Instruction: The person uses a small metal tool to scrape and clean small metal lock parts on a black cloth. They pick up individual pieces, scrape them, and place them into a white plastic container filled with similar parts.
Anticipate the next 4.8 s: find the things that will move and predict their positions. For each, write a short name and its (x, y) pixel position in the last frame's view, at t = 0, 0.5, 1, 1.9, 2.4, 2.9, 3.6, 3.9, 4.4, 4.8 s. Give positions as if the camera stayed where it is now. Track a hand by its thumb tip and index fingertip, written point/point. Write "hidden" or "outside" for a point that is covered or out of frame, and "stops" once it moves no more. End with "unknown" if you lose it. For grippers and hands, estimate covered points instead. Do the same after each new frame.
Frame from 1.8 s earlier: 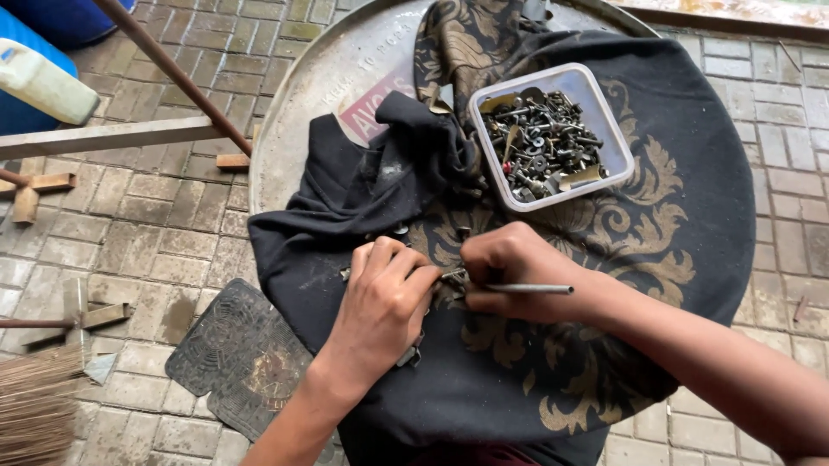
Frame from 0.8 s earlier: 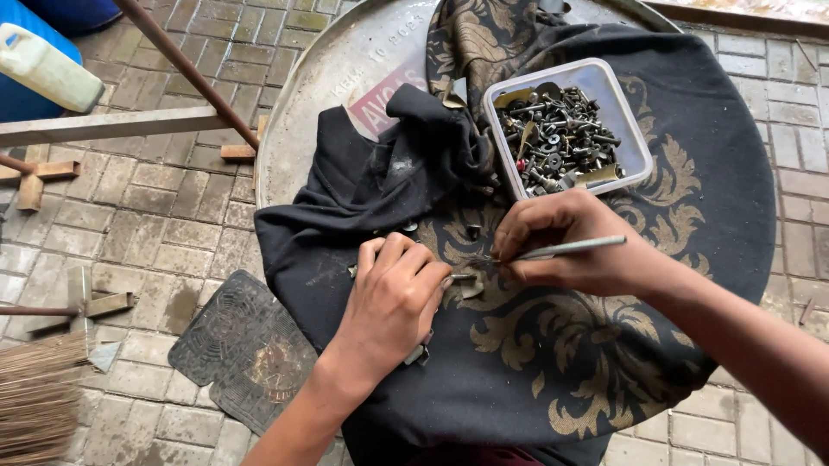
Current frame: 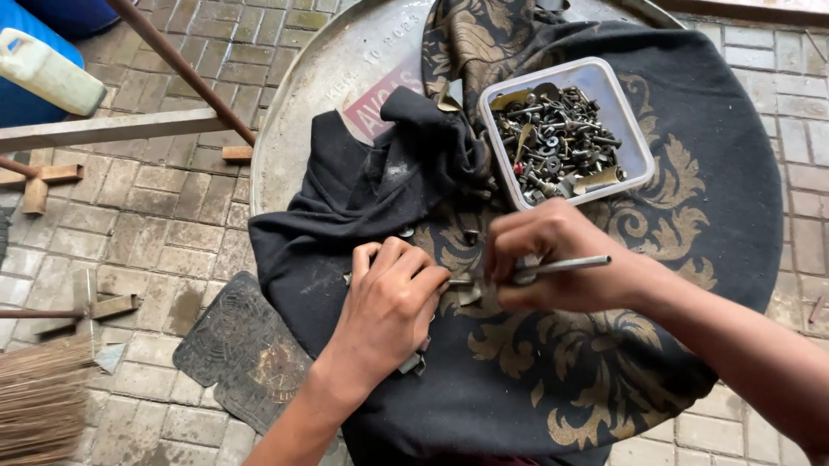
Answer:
thin metal scraping brush tool: (541, 269) (545, 277) (549, 285) (542, 306) (555, 261) (535, 269) (542, 273) (537, 276) (530, 280) (530, 277)
left hand: (445, 280)/(443, 284) (446, 278)/(442, 285) (446, 279)/(444, 282) (448, 277)/(443, 281) (449, 277)/(440, 283) (449, 278)/(438, 286) (447, 285)/(441, 283) (447, 283)/(441, 284) (441, 280)/(431, 299) (449, 283)/(441, 286)
right hand: (493, 295)/(503, 291) (492, 296)/(509, 293) (492, 299)/(512, 296) (490, 327)/(511, 315) (504, 270)/(511, 269) (483, 269)/(500, 280) (490, 262)/(513, 283) (483, 261)/(508, 283) (480, 275)/(523, 282) (473, 269)/(514, 280)

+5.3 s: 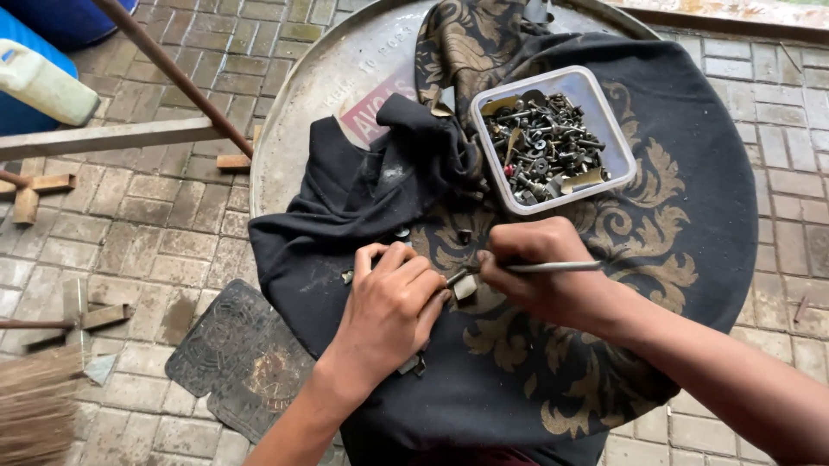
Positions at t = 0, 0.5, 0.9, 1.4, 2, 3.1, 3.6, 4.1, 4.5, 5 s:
thin metal scraping brush tool: (532, 268) (524, 280) (523, 281) (519, 279) (525, 285) (522, 276) (520, 273) (523, 272) (526, 281) (523, 274)
right hand: (480, 255)/(519, 271) (476, 259)/(516, 278) (472, 267)/(511, 282) (474, 269)/(509, 279) (477, 279)/(518, 286) (475, 264)/(513, 274) (475, 261)/(514, 272) (472, 257)/(512, 269) (476, 254)/(518, 271) (477, 251)/(515, 267)

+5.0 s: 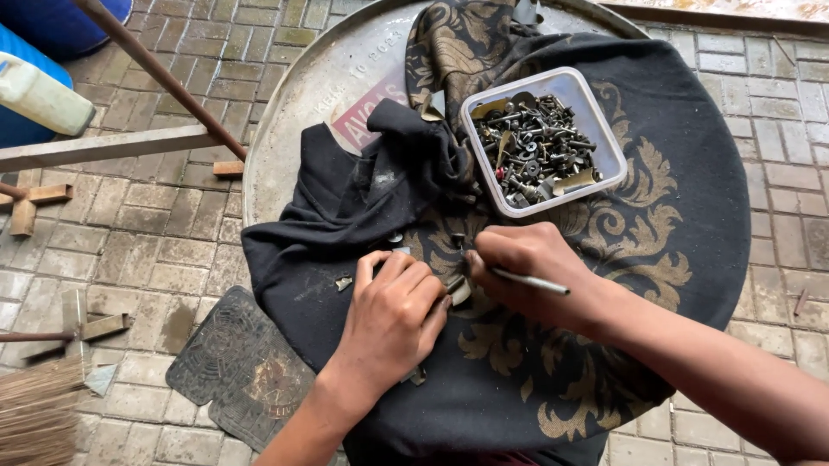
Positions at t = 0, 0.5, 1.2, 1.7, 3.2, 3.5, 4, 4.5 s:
thin metal scraping brush tool: (516, 277) (521, 273) (520, 277) (524, 281) (515, 288) (519, 279) (517, 277) (514, 233)
right hand: (469, 255)/(507, 271) (475, 252)/(512, 267) (472, 258)/(509, 271) (466, 275)/(519, 278) (467, 281)/(506, 290) (468, 274)/(506, 279) (470, 280)/(510, 277) (473, 272)/(475, 268)

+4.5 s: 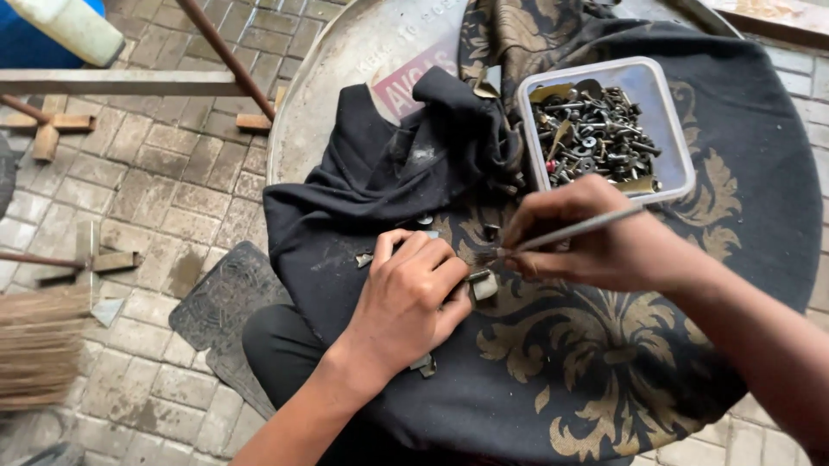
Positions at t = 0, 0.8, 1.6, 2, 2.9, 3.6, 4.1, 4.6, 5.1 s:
thin metal scraping brush tool: (561, 234) (568, 288) (575, 280) (584, 293) (580, 293) (582, 291) (591, 284) (590, 285) (584, 292)
left hand: (463, 281)/(455, 286) (463, 283)/(468, 282) (469, 276)/(469, 265) (471, 278)/(474, 270) (474, 281)/(475, 265) (470, 279)/(475, 270) (476, 271)/(477, 258) stops
right hand: (508, 269)/(511, 265) (520, 305)/(536, 302) (526, 290)/(536, 289) (522, 299)/(544, 298) (521, 297)/(541, 294) (520, 291)/(541, 291) (528, 276)/(549, 282) (525, 288)/(543, 290) (523, 297)/(541, 297)

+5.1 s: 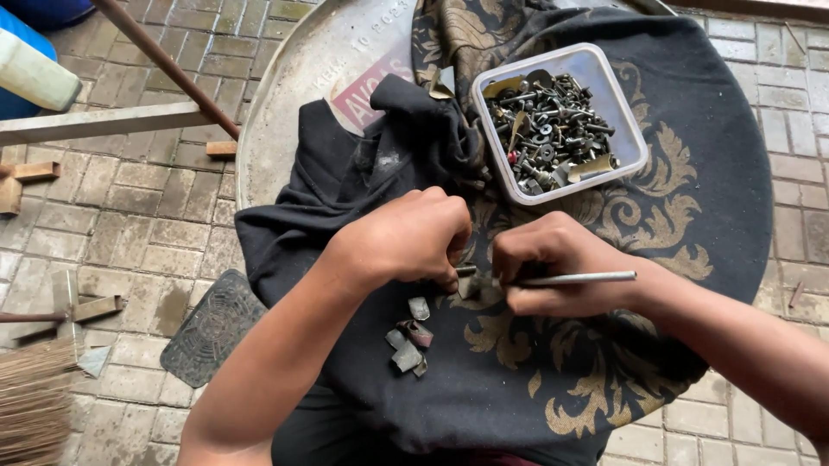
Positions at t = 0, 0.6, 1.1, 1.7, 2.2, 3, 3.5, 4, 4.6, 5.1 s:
thin metal scraping brush tool: (554, 280) (549, 284) (546, 302) (535, 256) (530, 266) (533, 262) (534, 272) (532, 277) (538, 270) (538, 278)
right hand: (498, 293)/(515, 290) (499, 289)/(516, 288) (490, 311)/(513, 306) (475, 263)/(510, 255) (471, 277)/(511, 278) (474, 264)/(503, 267) (472, 266)/(514, 268) (481, 256)/(515, 267) (478, 273)/(512, 276) (471, 290)/(514, 283)

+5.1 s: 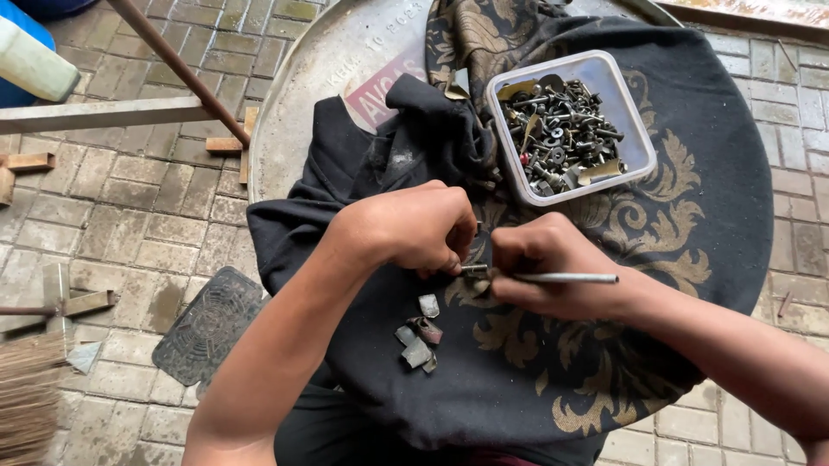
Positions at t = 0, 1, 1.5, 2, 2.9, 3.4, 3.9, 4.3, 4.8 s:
thin metal scraping brush tool: (547, 277) (550, 274) (557, 278) (558, 279) (560, 253) (565, 273) (567, 258) (557, 271) (552, 301)
left hand: (455, 270)/(460, 264) (456, 272)/(461, 269) (456, 270)/(461, 268) (456, 270)/(461, 267) (454, 269)/(462, 270) (453, 270)/(456, 262) (455, 272)/(447, 272) stops
right hand: (480, 287)/(523, 281) (495, 265)/(537, 264) (493, 281)/(529, 278) (488, 268)/(530, 275) (508, 271)/(522, 268) (515, 278)/(533, 277) (513, 262)/(528, 266) (504, 271)/(521, 273) (500, 307)/(522, 303)

